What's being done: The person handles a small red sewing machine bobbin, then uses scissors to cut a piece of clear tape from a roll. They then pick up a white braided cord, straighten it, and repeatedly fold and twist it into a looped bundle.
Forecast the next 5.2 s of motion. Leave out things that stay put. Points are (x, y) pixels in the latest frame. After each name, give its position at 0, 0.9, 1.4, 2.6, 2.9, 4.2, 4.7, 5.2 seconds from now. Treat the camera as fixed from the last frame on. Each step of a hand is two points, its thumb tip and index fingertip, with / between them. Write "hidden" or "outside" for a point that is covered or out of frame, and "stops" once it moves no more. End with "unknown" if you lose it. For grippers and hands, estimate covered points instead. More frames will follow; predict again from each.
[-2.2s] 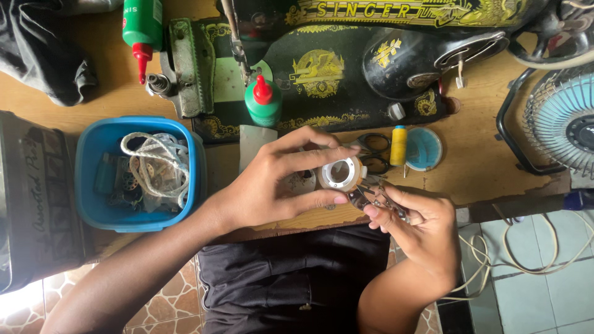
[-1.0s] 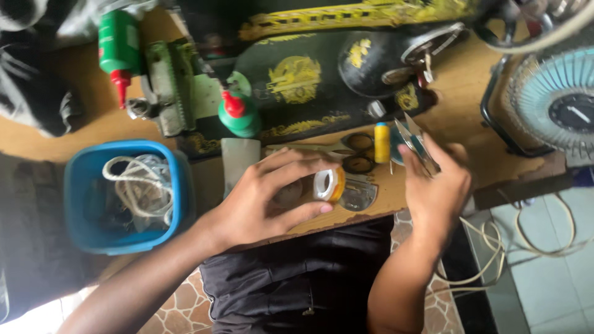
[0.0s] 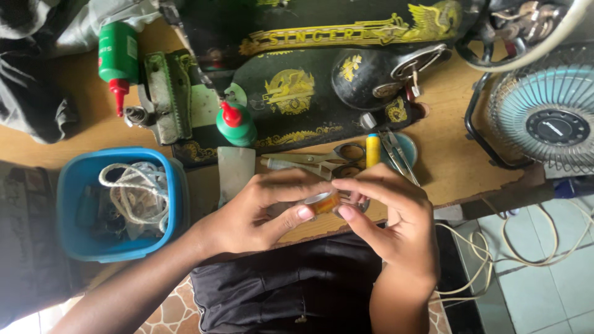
roll of clear yellowish tape: (322, 201) (313, 207) (317, 190) (306, 181) (308, 187) (290, 174) (294, 166) (295, 180)
left hand: (315, 215)/(336, 187) (308, 219)/(330, 193) (309, 211)/(328, 170) (280, 170)/(312, 169) (285, 175)/(315, 173) (259, 157)/(298, 170) (282, 171)/(305, 137) (307, 210)/(309, 158)
right hand: (343, 209)/(342, 181) (345, 200)/(345, 189) (355, 197)/(351, 186) (367, 186)/(375, 184) (388, 193)/(396, 188) (339, 206)/(343, 204) (301, 204)/(305, 192) (329, 207)/(339, 206)

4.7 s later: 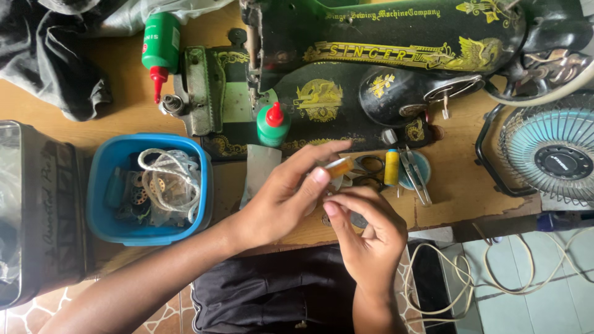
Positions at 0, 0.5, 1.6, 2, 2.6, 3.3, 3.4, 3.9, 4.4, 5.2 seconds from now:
roll of clear yellowish tape: (336, 169) (335, 182) (333, 180) (334, 184) (334, 187) (336, 188) (335, 189) (340, 197) (336, 187) (336, 183)
left hand: (326, 172)/(348, 143) (344, 212)/(350, 163) (344, 212)/(346, 160) (345, 215)/(346, 165) (343, 219)/(346, 171) (338, 217)/(347, 173) (336, 217)/(347, 175) (339, 234)/(356, 184) (343, 223)/(352, 167) (343, 218)/(350, 163)
right hand: (329, 207)/(334, 196) (354, 212)/(364, 213) (350, 218)/(359, 212) (363, 220)/(364, 213) (351, 222)/(362, 213) (344, 222)/(354, 212) (343, 222)/(352, 215) (346, 239)/(350, 230) (356, 235)/(358, 227) (345, 225)/(355, 214)

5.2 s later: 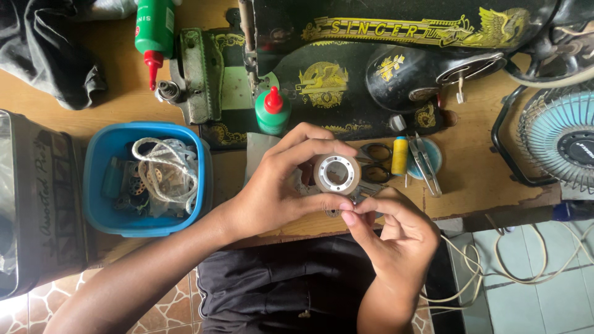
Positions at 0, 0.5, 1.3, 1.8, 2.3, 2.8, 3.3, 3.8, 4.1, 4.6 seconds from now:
roll of clear yellowish tape: (337, 173) (337, 174) (339, 179) (340, 178) (343, 183) (362, 199) (350, 190) (351, 202) (354, 191) (379, 181)
left hand: (345, 210)/(353, 152) (344, 210)/(352, 154) (347, 217)/(356, 159) (349, 213)/(353, 158) (349, 214)/(355, 167) (357, 223)/(364, 182) (353, 218)/(370, 168) (344, 200)/(366, 176) (354, 221)/(368, 168) (348, 206)/(355, 168)
right hand: (347, 217)/(358, 205) (348, 215)/(356, 206) (368, 225)/(372, 213) (367, 210)/(363, 200) (393, 200)/(398, 191) (417, 195)/(423, 187) (347, 210)/(378, 184) (351, 215)/(364, 198) (347, 208)/(363, 206) (384, 197)/(395, 180)

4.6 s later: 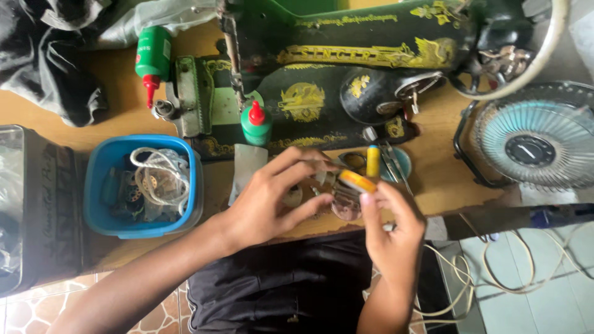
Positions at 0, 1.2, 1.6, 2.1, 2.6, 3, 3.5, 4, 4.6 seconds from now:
roll of clear yellowish tape: (357, 182) (279, 189) stops
white braided cord: (161, 175) (161, 175) (161, 175) (156, 170) (195, 157) (269, 172) (382, 197) (394, 201) (383, 208)
left hand: (328, 202)/(332, 168) (251, 250)/(236, 226) (144, 211)/(120, 189) (138, 205)/(107, 180) (150, 199)/(133, 181) (229, 216)/(208, 163) (336, 216)/(352, 198) (359, 182)/(369, 186) (363, 199)/(369, 207)
right hand: (363, 196)/(372, 180) (268, 191)/(277, 167) (164, 192)/(159, 162) (148, 161)/(155, 152) (223, 141)/(212, 140) (312, 161)/(298, 162) (469, 185)/(453, 183) (510, 234)/(494, 237) (450, 190)/(475, 180)

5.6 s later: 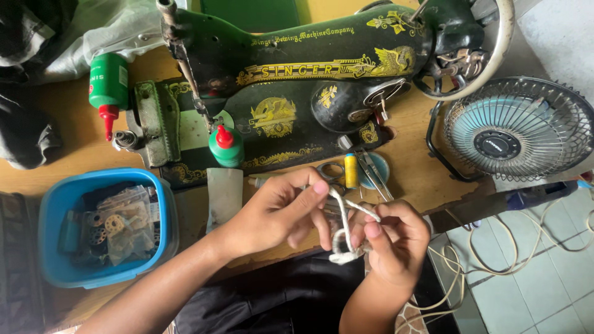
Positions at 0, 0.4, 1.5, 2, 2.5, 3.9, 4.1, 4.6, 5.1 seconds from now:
white braided cord: (345, 227) (338, 228) (339, 238) (330, 229) (337, 227) (336, 220) (326, 238) (364, 226) (367, 228)
left hand: (321, 188)/(326, 205) (340, 259)/(334, 248) (334, 242)/(340, 231) (332, 231)/(341, 227) (328, 211)/(340, 212) (334, 222)/(341, 232) (332, 223)/(339, 230) (328, 206)/(336, 217) (320, 202)/(326, 219)
right hand: (371, 226)/(376, 210) (367, 220)/(376, 206) (370, 252)/(374, 224) (340, 237)/(353, 223) (358, 242)/(365, 247) (371, 209)/(388, 183) (329, 238)/(338, 220) (393, 222)/(396, 209) (404, 219)/(422, 189)

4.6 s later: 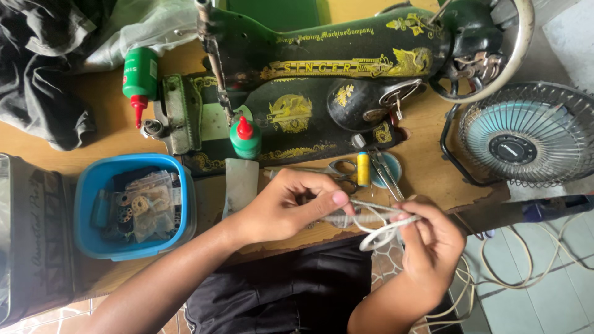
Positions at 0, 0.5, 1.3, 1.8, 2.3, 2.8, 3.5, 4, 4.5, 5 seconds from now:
white braided cord: (376, 223) (378, 222) (375, 217) (389, 233) (400, 238) (389, 217) (357, 190) (360, 192) (373, 184) (356, 196)
left hand: (342, 200)/(349, 211) (334, 196)/(339, 214) (345, 222)/(333, 220) (366, 266)/(380, 212) (363, 257)/(366, 262) (344, 220)/(336, 226) (334, 191)/(319, 208) (332, 189)/(309, 196) (308, 165)/(284, 182) (323, 199)/(314, 194)
right hand: (405, 222)/(409, 209) (416, 219)/(435, 189) (402, 210)/(402, 201) (437, 248)/(422, 240) (500, 238)/(478, 238) (483, 219)/(476, 218) (422, 181)/(420, 169) (417, 184)/(431, 171) (454, 186)/(452, 190) (375, 218)/(395, 187)

